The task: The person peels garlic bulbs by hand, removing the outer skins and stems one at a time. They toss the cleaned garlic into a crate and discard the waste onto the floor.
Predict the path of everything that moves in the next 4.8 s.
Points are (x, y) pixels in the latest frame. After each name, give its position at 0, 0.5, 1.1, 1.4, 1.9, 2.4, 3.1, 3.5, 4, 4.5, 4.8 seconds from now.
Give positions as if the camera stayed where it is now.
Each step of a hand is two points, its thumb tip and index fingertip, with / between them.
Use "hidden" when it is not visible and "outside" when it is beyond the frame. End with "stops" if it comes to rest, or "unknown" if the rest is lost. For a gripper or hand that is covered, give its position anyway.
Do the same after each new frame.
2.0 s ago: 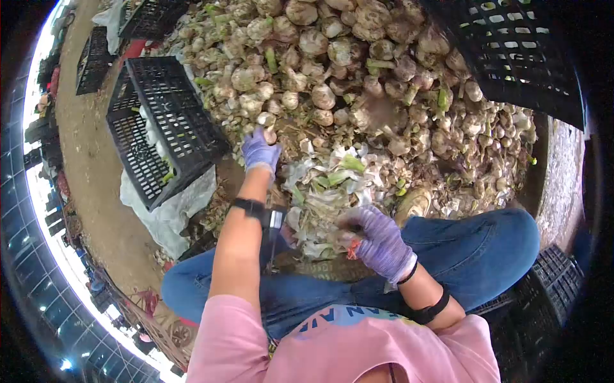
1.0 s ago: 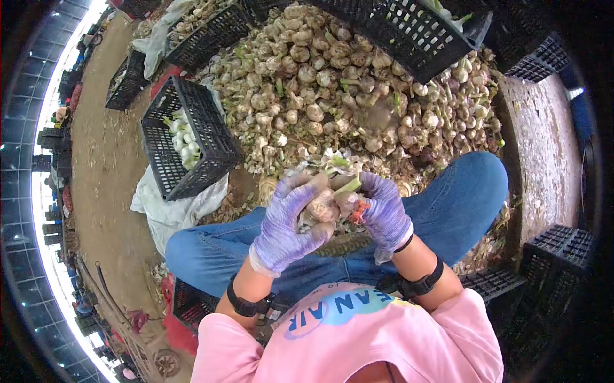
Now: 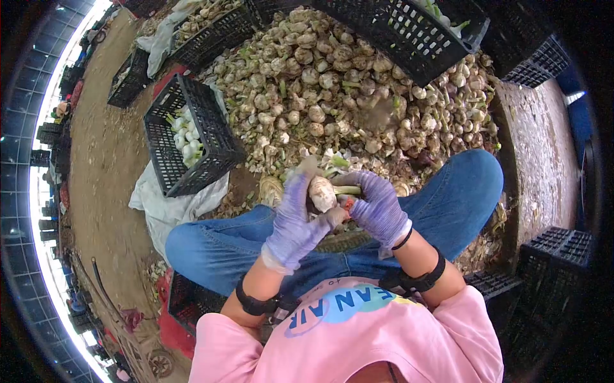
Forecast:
garlic bulb with green stem: (322, 194) (320, 191) (316, 195) (320, 202) (324, 200) (323, 196) (322, 191) (324, 215) (288, 192) (309, 173) (306, 168)
left hand: (337, 210)/(312, 161) (306, 187)/(318, 165) (341, 220)/(315, 172) (339, 222)/(317, 180) (330, 216)/(315, 172) (331, 218)/(314, 178) (320, 203)/(313, 177) (318, 217)/(325, 201) (273, 183)/(290, 167) (291, 178)/(306, 171) (289, 173)/(299, 165)
right hand: (340, 201)/(336, 184) (358, 193)/(340, 189) (344, 201)/(343, 174) (344, 205)/(341, 188) (348, 193)/(343, 184) (347, 200)/(344, 189) (343, 204)/(345, 199) (359, 186)/(364, 174) (364, 199)/(360, 166) (373, 180)/(351, 167) (388, 153)/(385, 132)

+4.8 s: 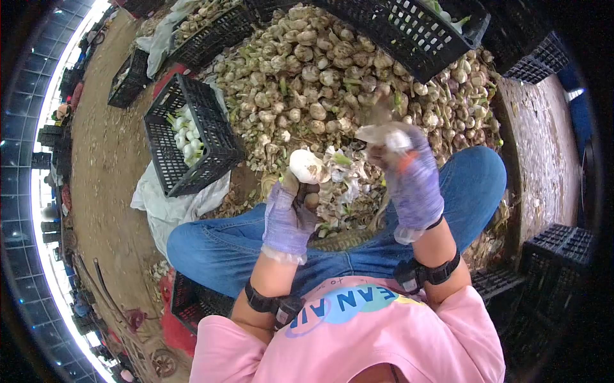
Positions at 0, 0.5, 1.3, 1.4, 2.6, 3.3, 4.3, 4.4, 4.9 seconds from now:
garlic bulb with green stem: (307, 167) (313, 169) (320, 173) (322, 177) hidden hidden hidden hidden hidden
garlic bulb with pale stem: (264, 139) (264, 139) (264, 139) (264, 139) (274, 136) (330, 183) (326, 195) stops
left hand: (290, 172)/(300, 163) (295, 171)/(311, 165) (301, 173)/(311, 166) (305, 178)/(309, 174) (281, 135)/(268, 131) (351, 213)/(321, 161) (344, 224)/(316, 177) (323, 209)/(316, 172) (330, 188)/(320, 162)
right hand: (390, 150)/(387, 129) (355, 174)/(357, 152) (339, 196)/(339, 170) (341, 198)/(337, 175) (335, 169)/(329, 161) (351, 173)/(342, 161) (348, 191)/(337, 184) (347, 194)/(339, 188) (352, 198)/(348, 179)

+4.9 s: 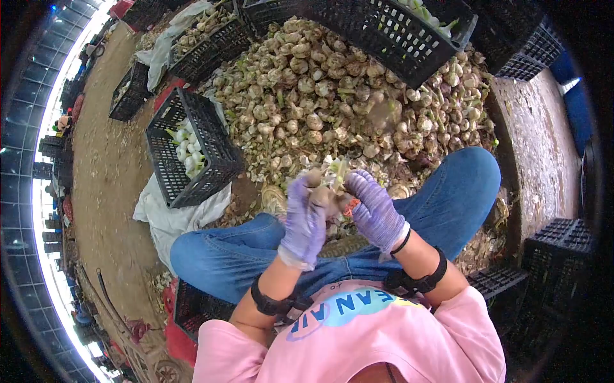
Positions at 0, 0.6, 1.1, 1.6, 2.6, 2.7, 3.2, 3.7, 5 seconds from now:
garlic bulb with pale stem: (322, 196) (322, 195) (321, 189) (292, 181) hidden hidden hidden hidden hidden
garlic bulb with long stem: (286, 161) (286, 161) (286, 161) (286, 161) (286, 161) (286, 161) (329, 147) (329, 192) (328, 185)
left hand: (324, 192)/(315, 169) (301, 176)/(321, 175) (313, 199)/(317, 170) (276, 187)/(285, 162) (274, 163)/(266, 158) (282, 164)/(275, 159) (339, 163)/(328, 133) (333, 214)/(324, 166) (335, 196)/(328, 166)
right hand: (346, 201)/(342, 184) (361, 186)/(331, 180) (385, 173)/(344, 170) (375, 180)/(361, 165) (341, 164)/(338, 160) (340, 163)/(338, 158) (357, 151)/(349, 142) (354, 190)/(345, 182) (356, 191)/(347, 180)

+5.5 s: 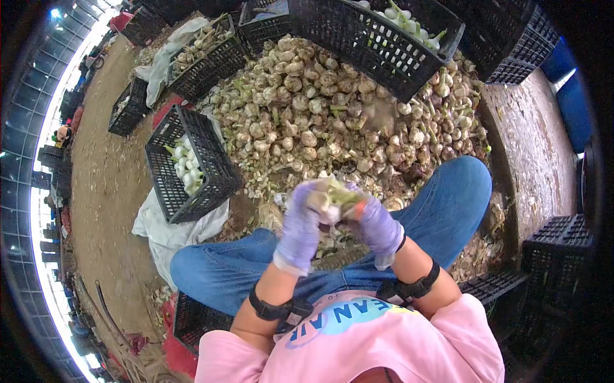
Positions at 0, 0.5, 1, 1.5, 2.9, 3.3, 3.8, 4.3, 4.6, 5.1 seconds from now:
garlic bulb with long stem: (329, 208) (307, 202) (320, 208) (310, 203) (326, 220) (324, 225) (316, 235) (303, 236) (309, 233) (308, 227)
left hand: (318, 196)/(326, 181) (306, 216)/(306, 178) (302, 209)/(319, 181) (296, 208)/(302, 183) (321, 233)/(313, 219) (318, 240)/(308, 227) (304, 241)/(295, 237) (303, 231)/(292, 220) (293, 234)/(295, 214) (289, 230)/(288, 213)
right hand: (353, 209)/(334, 200) (372, 174)/(360, 171) (350, 200)/(339, 192) (378, 180)/(373, 166) (340, 212)/(335, 204) (344, 209)/(337, 213) (342, 209)/(328, 219) (331, 231)/(320, 217) (332, 233)/(326, 213) (335, 224)/(327, 206)

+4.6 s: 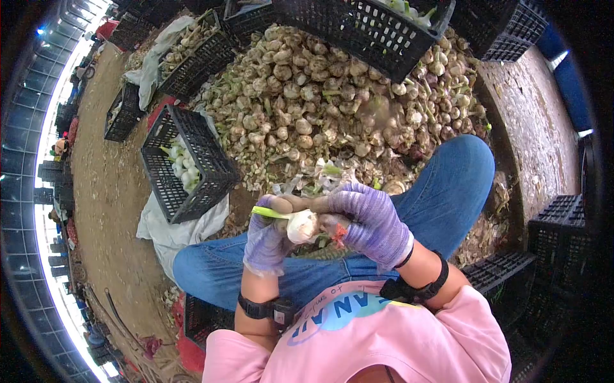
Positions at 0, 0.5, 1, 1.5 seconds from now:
garlic bulb with long stem: (302, 226) (299, 219) (301, 206) (311, 214)
left hand: (285, 228)/(287, 206) (279, 225)/(279, 206) (280, 207)/(286, 187) (293, 203)/(297, 191)
right hand: (326, 224)/(318, 204) (328, 215)/(319, 197) (322, 232)/(318, 222) (326, 211)/(322, 193)

